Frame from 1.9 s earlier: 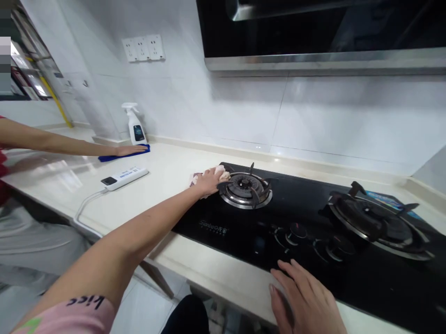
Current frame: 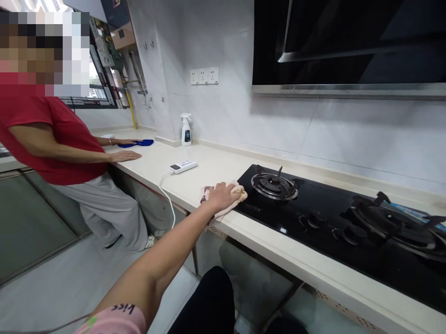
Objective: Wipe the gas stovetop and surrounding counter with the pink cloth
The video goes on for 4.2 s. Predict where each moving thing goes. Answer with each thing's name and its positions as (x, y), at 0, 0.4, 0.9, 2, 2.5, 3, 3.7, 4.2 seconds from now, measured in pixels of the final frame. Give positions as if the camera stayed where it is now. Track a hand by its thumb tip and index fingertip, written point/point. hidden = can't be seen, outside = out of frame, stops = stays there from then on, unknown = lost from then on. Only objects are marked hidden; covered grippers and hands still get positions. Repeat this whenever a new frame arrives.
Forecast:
pink cloth with purple stripe: (225, 199) (225, 211) (265, 231) (213, 204) (207, 204) (205, 210) (208, 197) (211, 199)
left hand: (239, 194)/(235, 188) (242, 216)/(241, 206) (297, 244)/(288, 231) (224, 187)/(223, 187) (219, 194)/(217, 188) (216, 198)/(214, 193) (220, 189)/(215, 184) (222, 188)/(220, 185)

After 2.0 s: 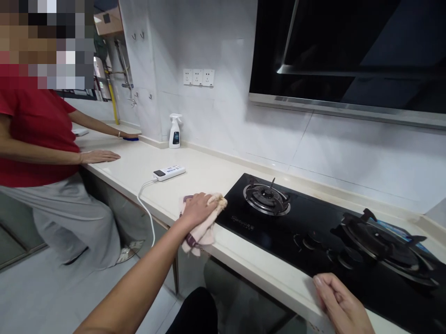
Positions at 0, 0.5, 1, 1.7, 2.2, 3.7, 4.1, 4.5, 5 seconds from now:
pink cloth with purple stripe: (202, 220) (195, 220) (192, 228) (197, 211) (200, 214) (224, 184) (212, 196) (199, 213) (200, 235)
left hand: (216, 201)/(214, 200) (209, 209)/(207, 201) (206, 214)/(203, 207) (211, 203)/(205, 196) (213, 202)/(210, 198) (235, 180)/(230, 177) (226, 190)/(221, 186) (213, 204)/(210, 198) (214, 231)/(214, 220)
right hand: (316, 277)/(318, 298) (315, 279)/(315, 297) (317, 281)/(314, 300) (312, 280)/(314, 297) (289, 273)/(292, 287) (254, 263)/(253, 254) (258, 260)/(255, 254) stops

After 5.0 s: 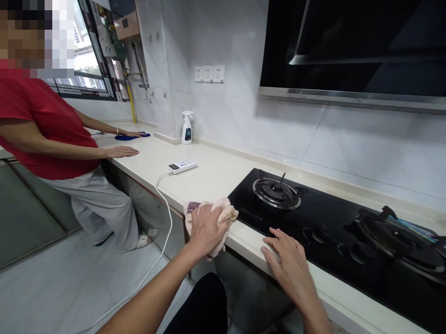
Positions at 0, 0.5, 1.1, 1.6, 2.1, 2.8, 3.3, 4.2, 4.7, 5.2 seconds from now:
pink cloth with purple stripe: (210, 223) (225, 226) (250, 238) (228, 229) (234, 226) (259, 245) (257, 243) (249, 240) (310, 275) (336, 284)
left hand: (224, 219)/(223, 210) (242, 233)/(242, 222) (282, 254)/(278, 238) (242, 214)/(241, 208) (251, 217)/(248, 210) (270, 233)/(271, 216) (239, 213)/(238, 209) (240, 205)/(238, 204) (242, 209)/(239, 203) (242, 209)/(239, 204)
right hand: (265, 248)/(263, 243) (265, 250)/(263, 243) (284, 238)/(278, 230) (281, 239)/(279, 229) (279, 240)/(278, 228) (285, 236)/(288, 229) (279, 239)/(287, 226) (243, 223)/(239, 217) (324, 275)/(313, 267) (342, 293)/(341, 282)

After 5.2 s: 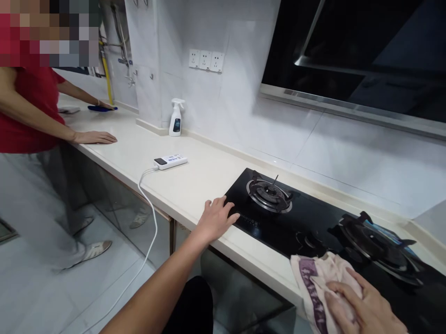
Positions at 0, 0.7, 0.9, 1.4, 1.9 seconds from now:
pink cloth with purple stripe: (326, 288) (245, 251) (243, 247) (246, 253) (291, 268)
right hand: (332, 297)/(329, 285) (237, 229)/(234, 225) (235, 225)/(232, 219) (252, 241)/(249, 240) (299, 269)/(296, 266)

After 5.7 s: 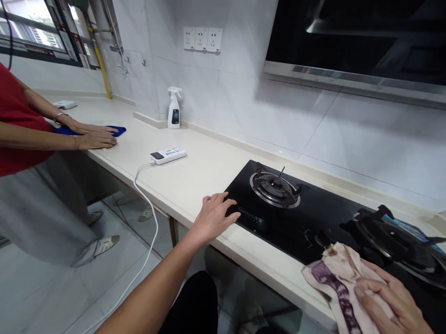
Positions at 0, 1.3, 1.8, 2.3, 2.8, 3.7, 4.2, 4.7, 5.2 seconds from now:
pink cloth with purple stripe: (345, 286) (352, 310) (395, 308) (396, 292) (388, 268) (320, 198) (314, 204) (300, 208) (292, 219)
right hand: (359, 295)/(355, 287) (361, 299)/(350, 282) (401, 273)/(392, 269) (395, 265)/(397, 252) (376, 244)/(365, 236) (320, 189)/(323, 187) (312, 193)/(315, 195) (300, 203)/(304, 201) (295, 217)/(294, 216)

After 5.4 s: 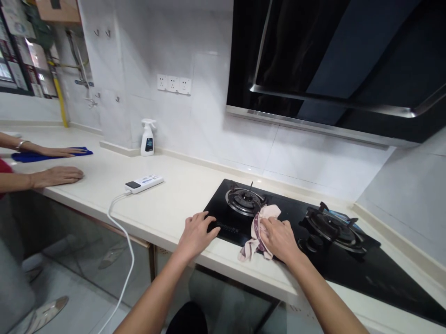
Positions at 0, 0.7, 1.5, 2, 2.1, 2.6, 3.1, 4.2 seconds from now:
pink cloth with purple stripe: (262, 232) (289, 268) (291, 259) (293, 259) (294, 259) (292, 274) (273, 265) (282, 260)
left hand: (216, 227)/(215, 221) (217, 228)/(215, 222) (217, 227)/(215, 221) (217, 227)/(216, 221) (217, 227)/(215, 221) (217, 227)/(216, 221) (217, 227)/(215, 221) (228, 225)/(228, 216)
right hand: (263, 230)/(261, 227) (301, 268)/(296, 255) (289, 222)/(291, 220) (281, 223)/(282, 224) (281, 227)/(282, 225) (271, 252)/(275, 234) (253, 243)/(252, 239) (323, 270)/(319, 267)

